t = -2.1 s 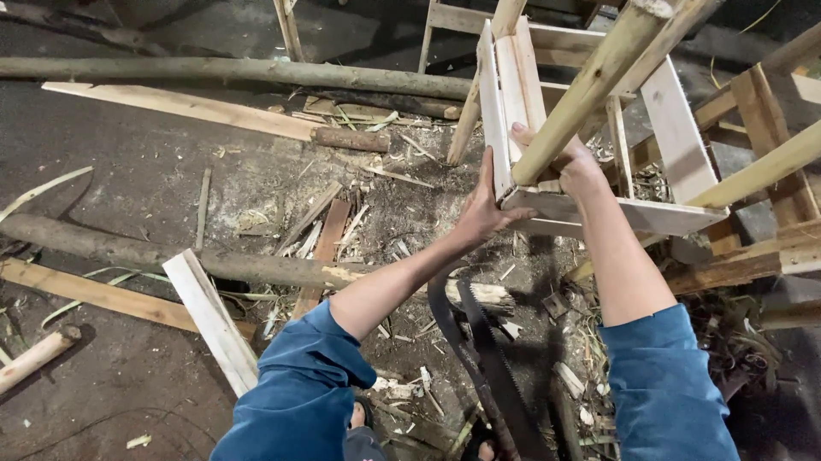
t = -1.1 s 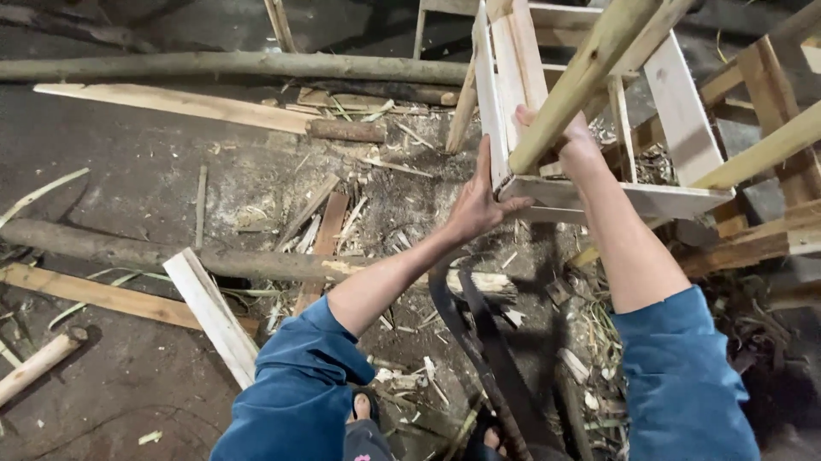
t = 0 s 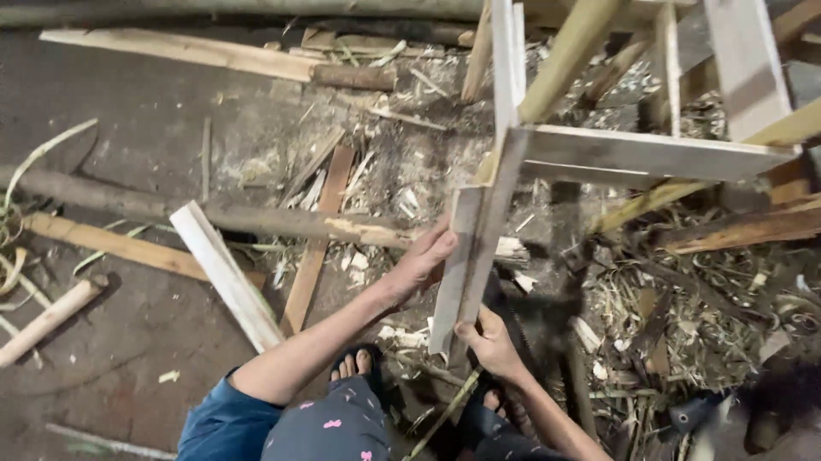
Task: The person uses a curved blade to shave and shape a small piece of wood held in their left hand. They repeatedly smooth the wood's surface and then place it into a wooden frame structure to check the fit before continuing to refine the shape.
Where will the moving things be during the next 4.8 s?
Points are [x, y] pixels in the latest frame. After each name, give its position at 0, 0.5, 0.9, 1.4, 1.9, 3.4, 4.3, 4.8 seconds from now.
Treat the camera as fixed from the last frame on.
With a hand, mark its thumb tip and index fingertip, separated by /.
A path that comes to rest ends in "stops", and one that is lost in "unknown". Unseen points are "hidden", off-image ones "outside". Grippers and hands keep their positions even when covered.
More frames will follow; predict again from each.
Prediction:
notched pale wooden board: [472, 256] [421, 255] [386, 255] [348, 249] [357, 262] [358, 259] [360, 262] [369, 260]
dark curved billhook blade: [494, 307] [494, 307] [466, 293] [453, 279] [435, 279] [436, 267] [432, 275] [455, 267]
left hand: [463, 229]/[473, 198] [430, 243]/[445, 250] [409, 243]/[413, 262] [364, 259]/[358, 262] [377, 264]/[371, 264] [376, 261]/[373, 264] [380, 261]/[373, 262] [394, 255]/[391, 268]
right hand: [455, 322]/[458, 327] [479, 334]/[485, 313] [478, 331]/[483, 306] [457, 313]/[455, 302] [443, 301]/[439, 296] [442, 289]/[439, 289] [438, 296]/[441, 285] [454, 293]/[450, 296]

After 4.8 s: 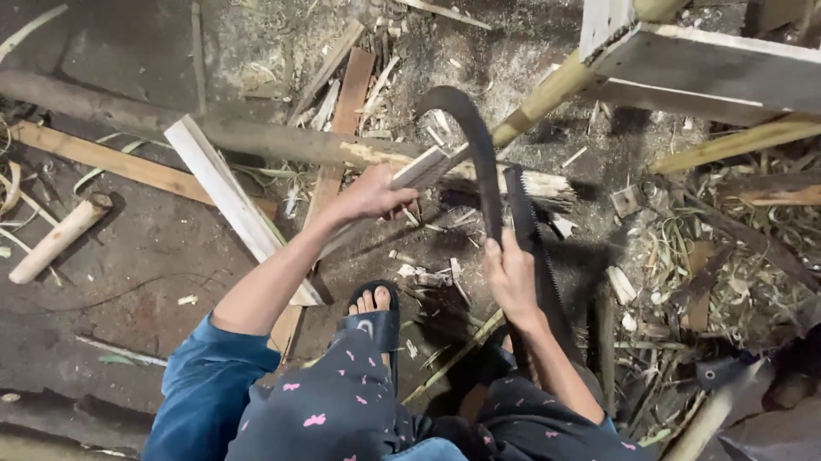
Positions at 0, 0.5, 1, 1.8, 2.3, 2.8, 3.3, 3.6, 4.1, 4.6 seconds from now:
notched pale wooden board: [391, 195] [412, 199] [469, 201] [471, 215] [472, 212] [468, 206] [465, 197] [463, 195] [463, 199] [452, 195]
dark curved billhook blade: [491, 211] [554, 204] [562, 220] [525, 227] [526, 225] [522, 218] [514, 211] [508, 209] [505, 223] [490, 219]
left hand: [421, 191]/[416, 205] [413, 156]/[442, 200] [462, 221]/[463, 210] [462, 218]/[465, 217] [463, 213]/[465, 214] [457, 205]/[460, 208] [457, 204]/[460, 205] [454, 205]/[452, 207] [450, 190]/[463, 180] [461, 211]/[453, 216]
right hand: [488, 241]/[481, 242] [544, 263]/[523, 252] [583, 256]/[526, 210] [546, 251]/[501, 215] [549, 254]/[501, 219] [544, 241]/[498, 200] [539, 240]/[505, 194] [531, 239]/[497, 194] [525, 242]/[490, 200] [509, 242]/[475, 203]

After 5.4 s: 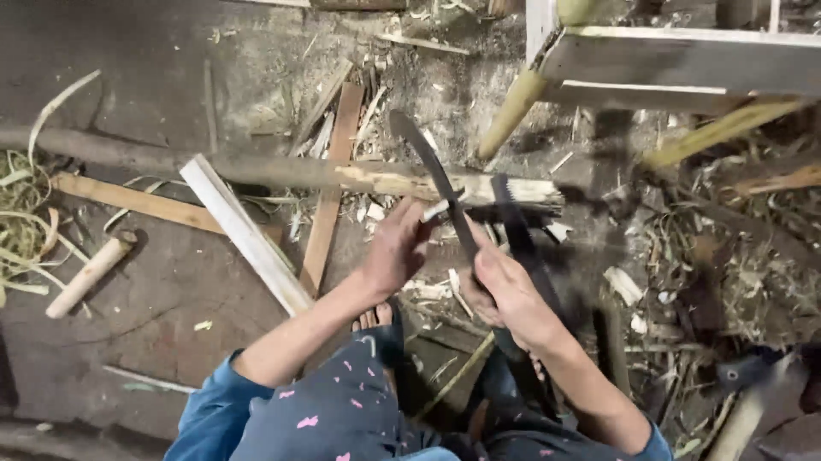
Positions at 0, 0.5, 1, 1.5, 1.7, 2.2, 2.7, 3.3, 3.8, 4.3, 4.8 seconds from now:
notched pale wooden board: [434, 213] [434, 217] [433, 218] [459, 251] [467, 260] [449, 266] [410, 247] [455, 168] [464, 200] [458, 214] [451, 220]
dark curved billhook blade: [464, 233] [464, 240] [464, 240] [570, 196] [575, 191] [570, 194] [602, 199] [508, 221] [517, 226] [521, 231] [520, 234]
left hand: [435, 232]/[428, 231] [435, 224]/[432, 234] [426, 216]/[429, 217] [449, 250]/[459, 242] [452, 268]/[472, 247] [456, 239]/[470, 236] [423, 201]/[450, 218] [493, 169]/[498, 170] [478, 205]/[486, 201] [444, 220]/[488, 195] [471, 207]/[503, 182]
right hand: [484, 254]/[459, 216] [483, 257]/[456, 226] [482, 237]/[452, 212] [557, 227]/[509, 196] [525, 223]/[514, 212] [512, 231]/[513, 234] [593, 252]/[559, 233] [510, 247]/[502, 244] [512, 271]/[534, 184] [513, 283]/[523, 222] [515, 292]/[513, 247]

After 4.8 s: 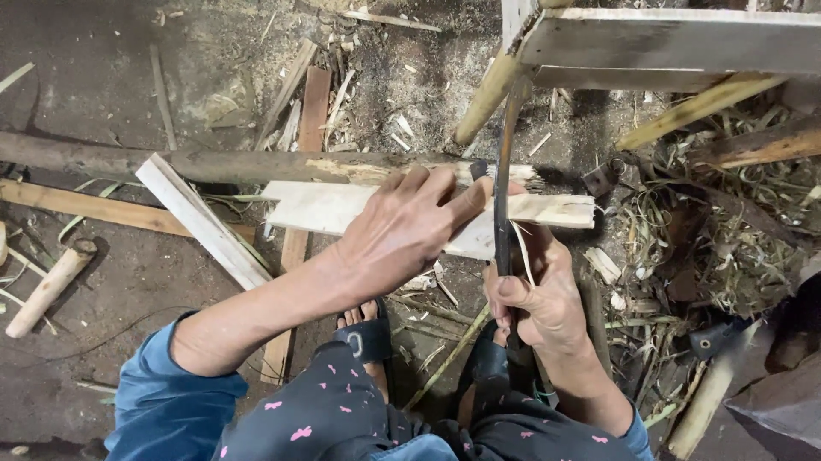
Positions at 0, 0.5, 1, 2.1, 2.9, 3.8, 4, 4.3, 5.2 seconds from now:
notched pale wooden board: [430, 215] [463, 217] [510, 215] [463, 206] [461, 198] [459, 192] [462, 195] [464, 205] [423, 221]
dark curved billhook blade: [502, 228] [549, 249] [688, 315] [471, 231] [480, 229] [474, 230] stops
left hand: [450, 200]/[483, 174] [476, 224]/[499, 178] [512, 229]/[535, 202] [481, 210]/[497, 183] [481, 214]/[498, 189] [478, 208]/[492, 186] [478, 198]/[495, 179] [479, 220]/[472, 226] [432, 230]/[455, 206]
right hand: [498, 289]/[495, 241] [547, 303]/[527, 215] [643, 343]/[632, 195] [505, 255]/[506, 164] [511, 263]/[530, 175] [499, 236]/[505, 170] [503, 235]/[503, 168] [493, 245]/[516, 168] [475, 262]/[483, 209]

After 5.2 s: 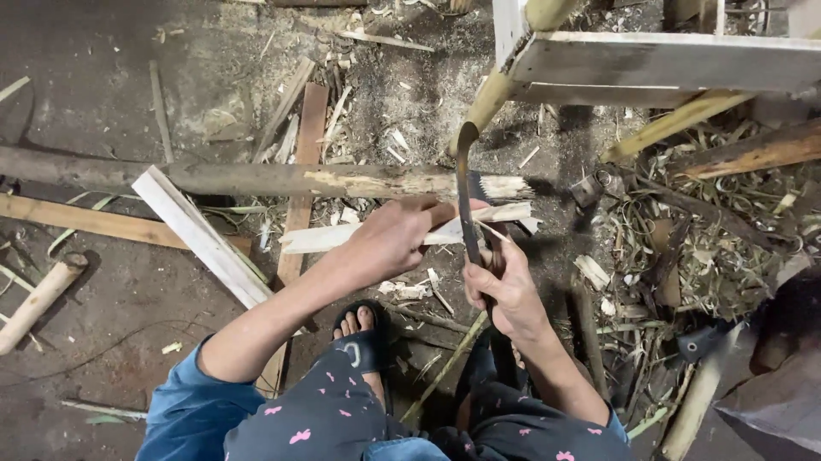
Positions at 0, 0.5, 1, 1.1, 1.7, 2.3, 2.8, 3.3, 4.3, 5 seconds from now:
notched pale wooden board: [417, 229] [439, 236] [403, 230] [402, 231] [417, 244] [426, 245] [430, 230] [447, 237] [399, 251] [435, 247]
dark curved billhook blade: [470, 241] [473, 240] [490, 236] [484, 243] [525, 231] [504, 210] [500, 213] [500, 213] [533, 237] [500, 237]
left hand: [426, 239]/[448, 214] [433, 260]/[447, 255] [409, 236]/[443, 193] [411, 236]/[442, 191] [431, 244]/[440, 242] [453, 244]/[458, 248] [433, 231]/[460, 195] [455, 253]/[481, 224] [444, 216]/[434, 232] [441, 265]/[460, 209]
right hand: [468, 269]/[474, 217] [469, 268]/[475, 204] [490, 269]/[501, 199] [482, 272]/[500, 200] [501, 255]/[549, 195] [495, 211]/[521, 174] [497, 232]/[494, 205] [501, 236]/[494, 258] [537, 234]/[534, 243] [491, 247]/[518, 198]

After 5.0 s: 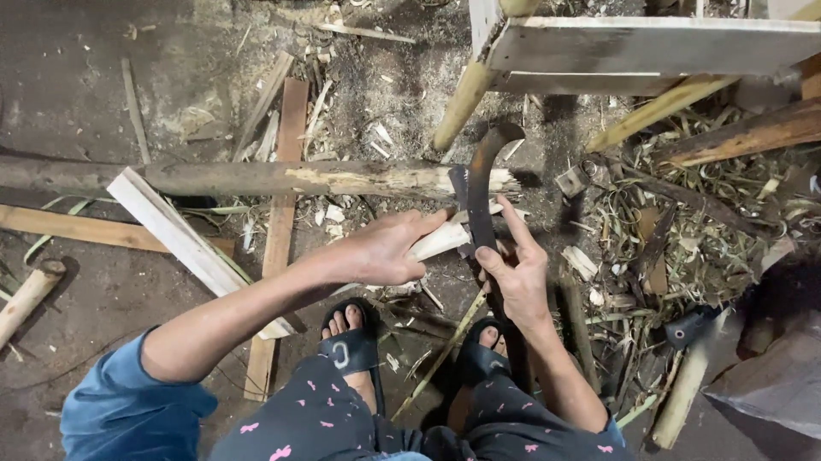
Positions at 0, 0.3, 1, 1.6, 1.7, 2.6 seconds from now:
notched pale wooden board: [417, 248] [412, 250] [371, 203] [398, 249] [451, 218] outside
dark curved billhook blade: [484, 237] [521, 220] [452, 241] [483, 264] stops
left hand: [423, 267]/[443, 209] [421, 267]/[437, 209] [352, 155]/[373, 146] [327, 166]/[450, 123] [361, 162]/[481, 111] outside
right hand: [475, 247]/[502, 196] [509, 231]/[525, 195] [444, 249]/[459, 212] [464, 324]/[443, 289] [491, 323]/[475, 290] outside

